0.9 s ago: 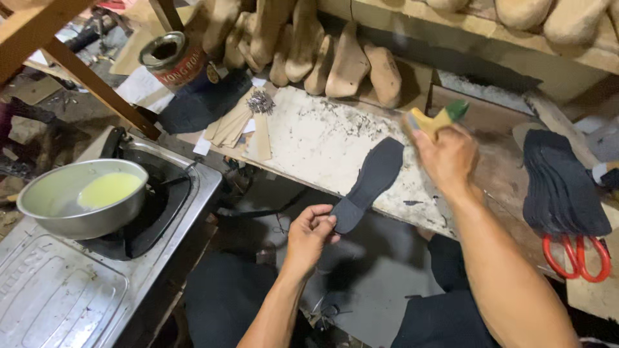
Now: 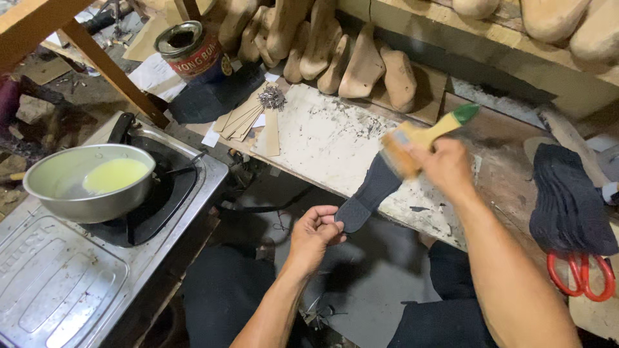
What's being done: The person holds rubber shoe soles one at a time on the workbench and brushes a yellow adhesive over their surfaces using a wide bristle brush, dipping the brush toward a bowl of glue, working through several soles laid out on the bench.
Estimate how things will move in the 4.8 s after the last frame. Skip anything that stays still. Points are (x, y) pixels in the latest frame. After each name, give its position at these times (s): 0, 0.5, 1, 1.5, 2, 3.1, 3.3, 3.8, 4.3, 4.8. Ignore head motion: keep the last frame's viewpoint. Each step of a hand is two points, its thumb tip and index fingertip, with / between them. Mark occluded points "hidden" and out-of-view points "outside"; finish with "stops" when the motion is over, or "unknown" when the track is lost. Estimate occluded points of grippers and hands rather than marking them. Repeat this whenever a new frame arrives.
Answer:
black rubber shoe sole: (371, 190) (375, 185) (371, 185) (371, 193) (358, 202) (332, 183) (333, 187) (343, 188) (345, 189) (344, 193)
wide brush with green-tipped wooden handle: (424, 141) (451, 148) (425, 152) (464, 145) (403, 163) (463, 132) (510, 127) (485, 119) (508, 117) (512, 114)
left hand: (340, 224)/(336, 210) (353, 226)/(351, 209) (345, 237)/(354, 204) (336, 216)/(341, 202) (333, 229)/(344, 215) (300, 221)/(309, 206) (298, 225)/(306, 210) (311, 226)/(317, 212) (316, 232)/(321, 215) (313, 237)/(318, 221)
right hand: (407, 154)/(415, 153) (428, 156)/(432, 155) (408, 163)/(416, 162) (434, 149)/(435, 146) (377, 183)/(379, 178) (441, 138)/(445, 135) (485, 128)/(485, 129) (468, 118)/(480, 114) (494, 130)/(494, 122) (508, 124)/(518, 128)

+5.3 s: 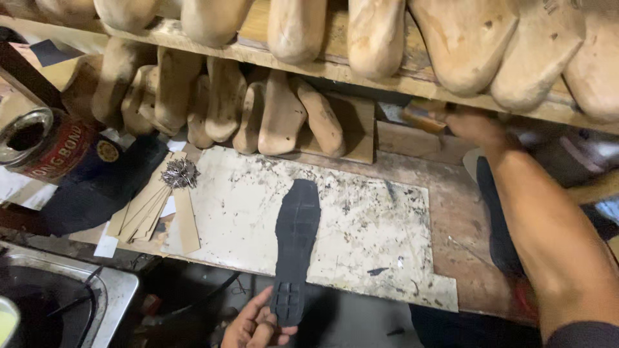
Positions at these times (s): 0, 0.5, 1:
wide brush with green-tipped wooden handle: (433, 114) (459, 122) (421, 169)
right hand: (421, 119)/(433, 117) (455, 128)/(462, 121) (430, 165)/(426, 155)

